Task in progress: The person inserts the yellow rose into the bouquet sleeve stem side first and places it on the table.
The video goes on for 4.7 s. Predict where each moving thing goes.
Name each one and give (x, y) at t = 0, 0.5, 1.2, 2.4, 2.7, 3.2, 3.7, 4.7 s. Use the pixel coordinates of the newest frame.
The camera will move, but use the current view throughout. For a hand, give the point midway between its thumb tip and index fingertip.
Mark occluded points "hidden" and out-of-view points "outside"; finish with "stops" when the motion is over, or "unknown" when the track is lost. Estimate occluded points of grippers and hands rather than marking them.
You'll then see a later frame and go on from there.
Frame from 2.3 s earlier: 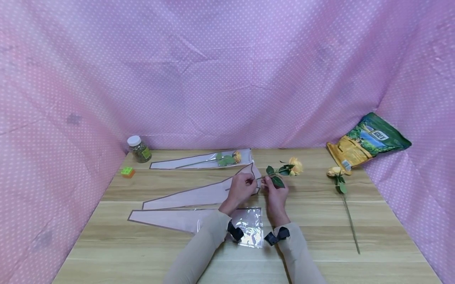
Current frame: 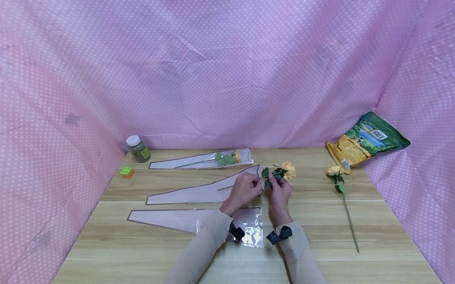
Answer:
yellow rose: (269, 177) (266, 177) (267, 177) (264, 177) (263, 178) (262, 178) (262, 178) (257, 179)
left hand: (259, 187) (259, 187) (260, 185) (260, 186) (260, 186) (260, 186) (259, 183) (246, 186)
right hand: (270, 174) (262, 176) (269, 174) (282, 171) stops

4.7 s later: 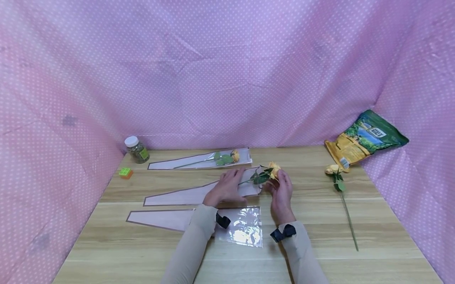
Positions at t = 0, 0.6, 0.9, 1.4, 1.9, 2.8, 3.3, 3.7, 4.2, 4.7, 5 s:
yellow rose: (255, 178) (256, 178) (252, 179) (249, 180) (246, 180) (243, 182) (243, 182) (241, 182) stops
right hand: (279, 170) (279, 169) (276, 170) (272, 170) (270, 171) (264, 174) (265, 172) (263, 177) (262, 174) (257, 177) (254, 178)

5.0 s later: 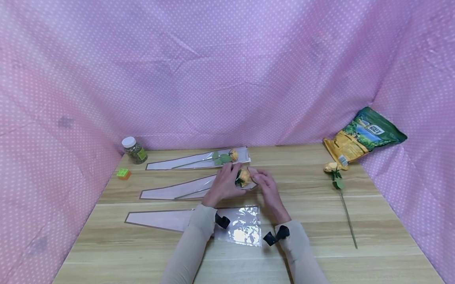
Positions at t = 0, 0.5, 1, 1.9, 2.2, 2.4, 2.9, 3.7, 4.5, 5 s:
yellow rose: (237, 179) (238, 181) (237, 182) (231, 180) (229, 180) (228, 180) (222, 179) (215, 183) stops
clear bouquet sleeve: (200, 188) (199, 188) (199, 187) (195, 184) (195, 185) (196, 183) (194, 181) (194, 180) (202, 181) (202, 181)
left hand: (243, 178) (243, 179) (242, 179) (236, 179) (234, 179) (232, 178) (226, 178) (225, 179) (216, 205) (218, 225)
right hand: (252, 177) (246, 181) (247, 180) (244, 171) (246, 171) (248, 171) (249, 169) (255, 172) (265, 198) (258, 222)

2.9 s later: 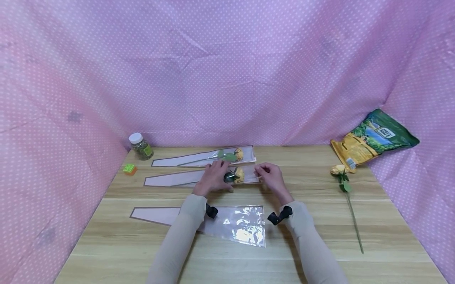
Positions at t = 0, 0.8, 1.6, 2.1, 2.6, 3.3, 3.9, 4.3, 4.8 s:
clear bouquet sleeve: (213, 223) (213, 223) (213, 223) (213, 223) (203, 221) stops
left hand: (231, 177) (230, 178) (221, 204) (222, 224) (232, 235) (235, 237) (236, 231) (234, 222) (234, 222)
right hand: (255, 169) (260, 171) (270, 198) (262, 222) (261, 230) (261, 227) (256, 221) (257, 211) (255, 205)

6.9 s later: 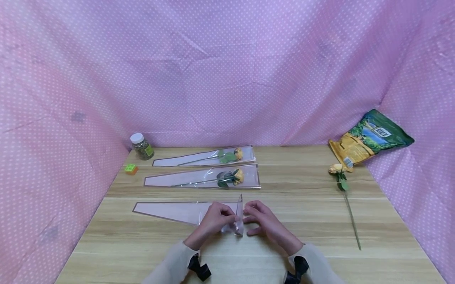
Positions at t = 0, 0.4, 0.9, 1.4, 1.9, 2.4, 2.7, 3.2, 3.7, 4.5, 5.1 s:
right hand: (245, 208) (244, 207) (242, 206) (245, 205) (252, 205) (255, 210) (257, 210) (256, 210) (258, 208) (323, 195) (350, 196)

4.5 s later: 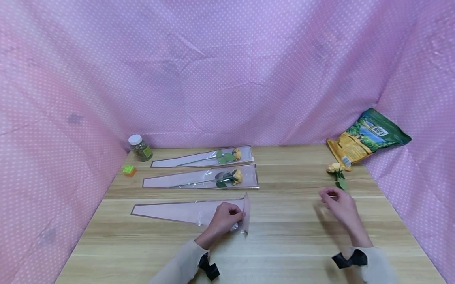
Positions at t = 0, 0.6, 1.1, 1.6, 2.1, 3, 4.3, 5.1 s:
yellow rose: (341, 183) (341, 183) (341, 183) (342, 193) (340, 193) (337, 193) (299, 204) (294, 206)
right hand: (321, 194) (348, 195) (346, 198) (344, 201) (343, 199) (344, 189) (303, 197) (295, 201)

